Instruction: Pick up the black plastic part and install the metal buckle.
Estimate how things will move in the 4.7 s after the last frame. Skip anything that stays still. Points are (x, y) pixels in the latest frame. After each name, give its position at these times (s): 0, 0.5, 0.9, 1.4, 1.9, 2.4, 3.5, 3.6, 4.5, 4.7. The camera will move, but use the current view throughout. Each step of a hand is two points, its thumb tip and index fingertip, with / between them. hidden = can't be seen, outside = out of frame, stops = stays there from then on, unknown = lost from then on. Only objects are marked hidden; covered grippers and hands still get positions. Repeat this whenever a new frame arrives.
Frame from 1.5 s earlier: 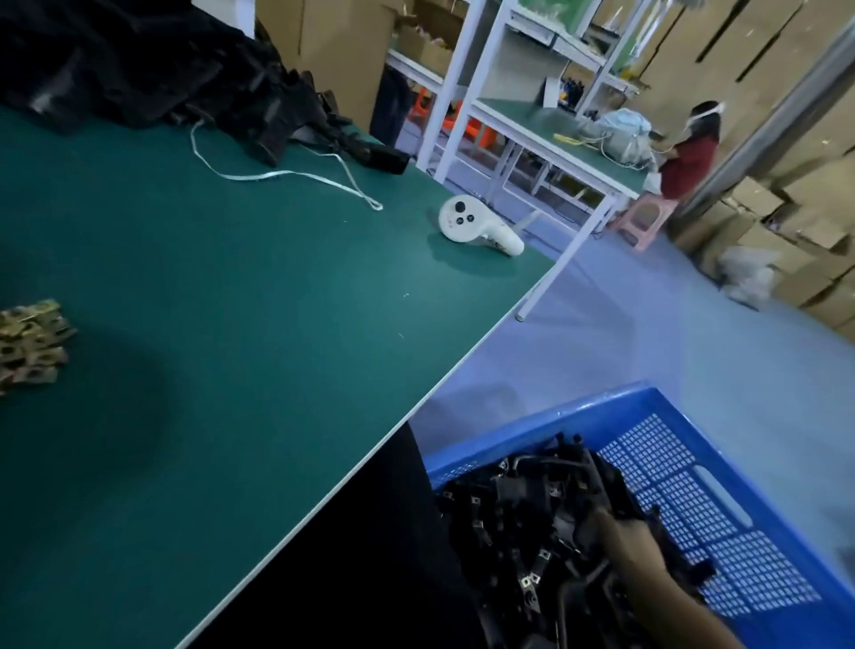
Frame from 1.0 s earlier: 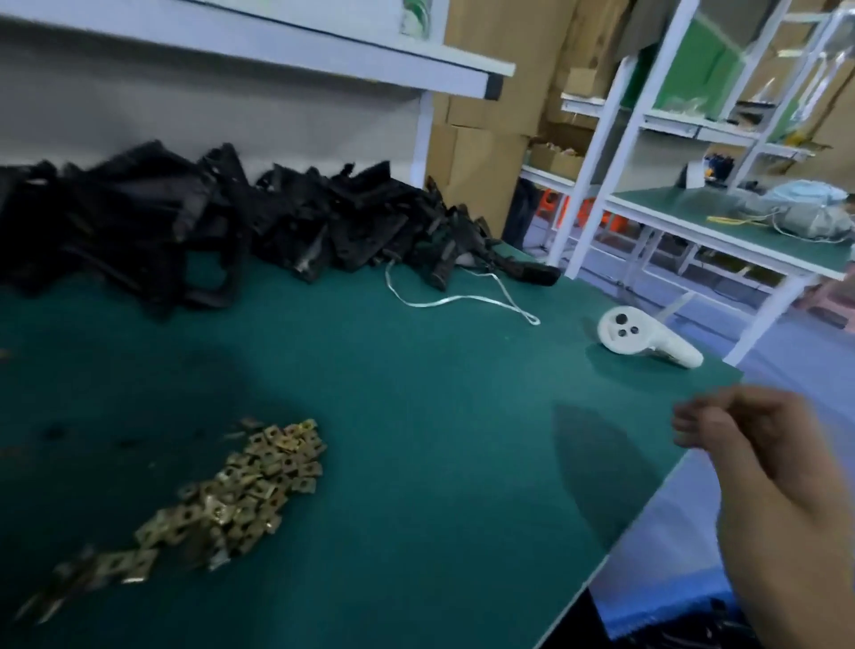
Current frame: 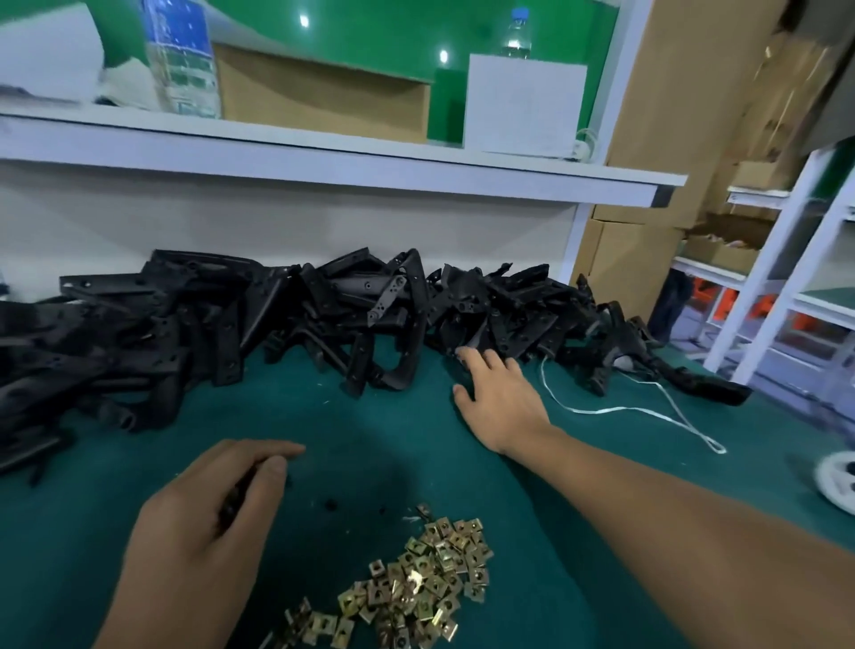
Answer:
black plastic handle part: hidden (465, 323) (472, 317) (359, 366) (255, 446) (275, 434) (336, 473) (339, 469) (360, 458) (366, 456)
left hand: (279, 467)/(312, 462) (283, 470)/(316, 473) (278, 470)/(311, 473) (294, 467)/(267, 380) (244, 471)/(249, 409) (257, 462)/(250, 394) (316, 507)/(337, 418) (319, 502)/(334, 412) (339, 483)/(344, 387) (342, 484)/(350, 386)
right hand: (456, 382)/(461, 352) (463, 380)/(467, 341) (460, 364)/(474, 354) (388, 486)/(342, 436) (365, 543)/(347, 533) (277, 627)/(243, 606) (409, 452)/(417, 419) (411, 449)/(418, 419) (427, 423)/(407, 437) (415, 430)/(395, 442)

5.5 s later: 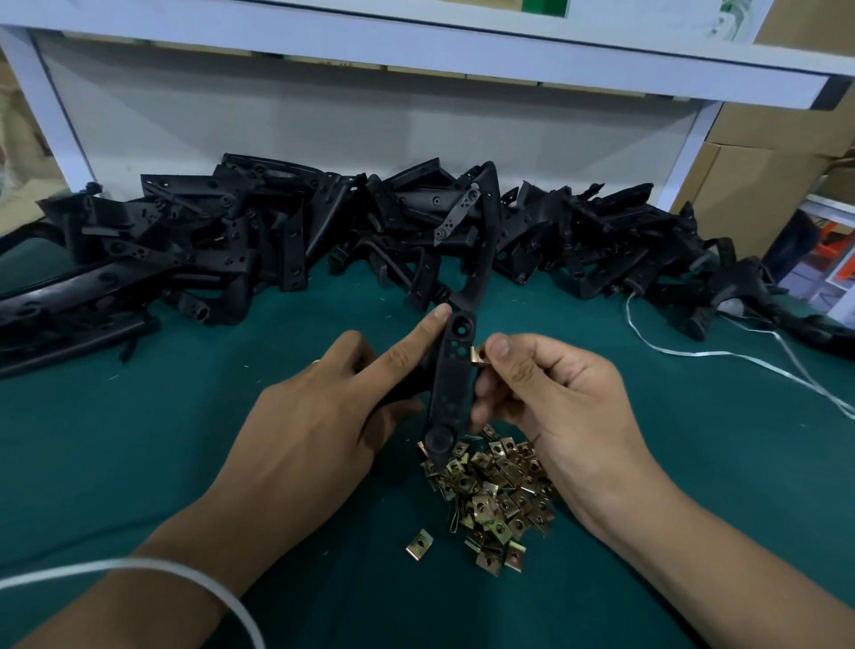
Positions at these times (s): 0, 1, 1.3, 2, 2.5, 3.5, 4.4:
black plastic handle part: (445, 380) (447, 379) (446, 381) (462, 392) (393, 326) (425, 355) (438, 376)
brass metal buckle: (478, 355) (481, 352) (476, 357) (477, 363) (398, 294) (437, 324) (461, 353)
brass metal buckle: hidden hidden hidden hidden (427, 443) (452, 370) (438, 403)
left hand: (411, 400)/(433, 302) (411, 407)/(432, 303) (413, 396)/(434, 300) (407, 414)/(447, 310) (377, 361)/(364, 269) (390, 380)/(399, 286) (362, 403)/(412, 311)
right hand: (492, 341)/(472, 369) (496, 346)/(474, 364) (490, 347)/(471, 368) (494, 355)/(491, 400) (428, 442)/(422, 432) (469, 379)/(448, 361) (455, 405)/(464, 386)

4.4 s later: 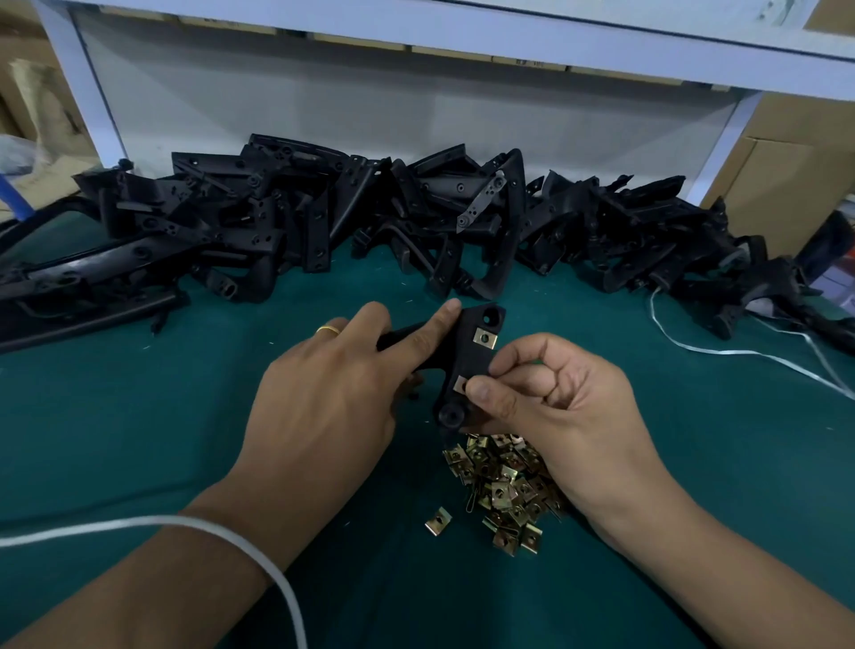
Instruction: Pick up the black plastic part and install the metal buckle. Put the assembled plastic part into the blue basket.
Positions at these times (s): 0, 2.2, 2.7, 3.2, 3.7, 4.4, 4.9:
black plastic handle part: (637, 265) hidden hidden hidden (650, 261) (478, 333) (393, 327)

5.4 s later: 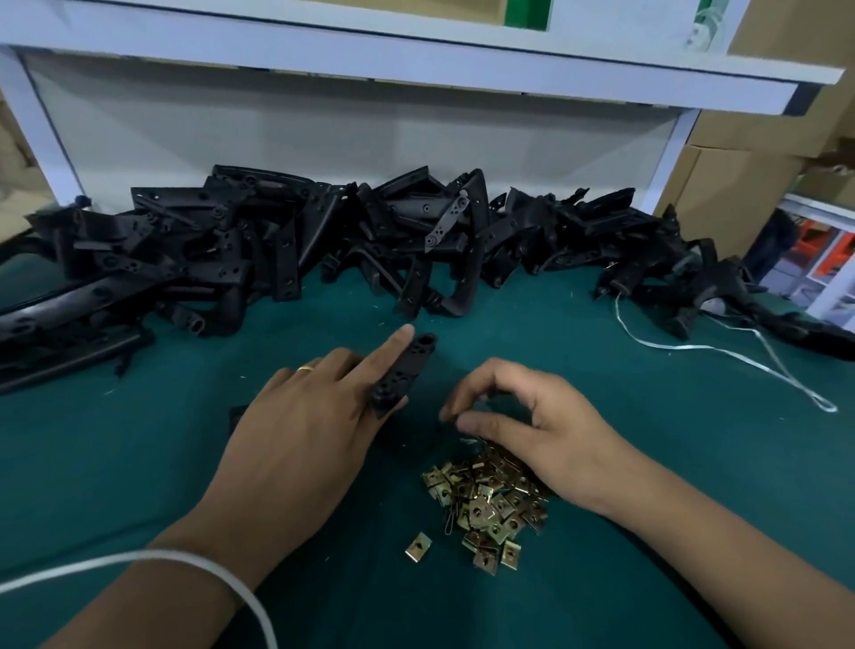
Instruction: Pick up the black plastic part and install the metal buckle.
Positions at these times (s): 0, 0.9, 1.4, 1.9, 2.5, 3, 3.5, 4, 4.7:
black plastic handle part: (394, 375) (426, 393) (428, 406) (432, 408) (443, 406) (397, 387) (402, 370) (420, 379) (431, 389)
brass metal buckle: (452, 423) (465, 368) (461, 388) (468, 390) (463, 377) (415, 361) (414, 336) (432, 345) (445, 361)
brass metal buckle: hidden hidden hidden hidden hidden (477, 435) (468, 381) (456, 392) (438, 415)
left hand: (399, 398)/(405, 318) (403, 416)/(424, 315) (400, 421)/(435, 329) (404, 420)/(446, 337) (406, 413)/(438, 323) (373, 404)/(394, 318) (387, 395)/(390, 295) (398, 402)/(404, 299) (403, 405)/(412, 313)
right hand: (459, 422)/(458, 414) (478, 370)/(464, 380) (473, 387)/(468, 399) (474, 390)/(474, 406) (493, 356)/(473, 391) (483, 446)/(478, 429) (480, 397)/(469, 369) (463, 385)/(453, 395) (446, 406)/(454, 424)

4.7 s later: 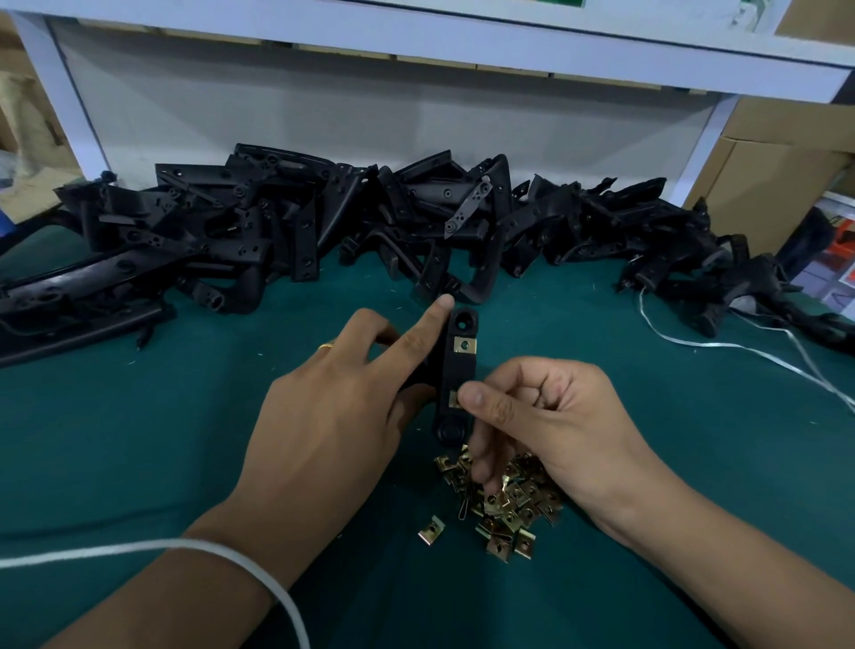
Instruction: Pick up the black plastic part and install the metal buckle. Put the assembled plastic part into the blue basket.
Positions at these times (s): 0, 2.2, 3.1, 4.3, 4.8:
black plastic handle part: hidden hidden (495, 297) (399, 373) (406, 381)
brass metal buckle: hidden hidden hidden (469, 432) (491, 386)
left hand: (420, 388)/(434, 294) (380, 327)/(402, 306) (413, 371)/(430, 346) (425, 371)/(431, 341) (436, 398)/(436, 316)
right hand: (465, 390)/(473, 409) (605, 384)/(611, 367) (535, 309)/(521, 282) (474, 426)/(473, 417) (496, 407)/(505, 358)

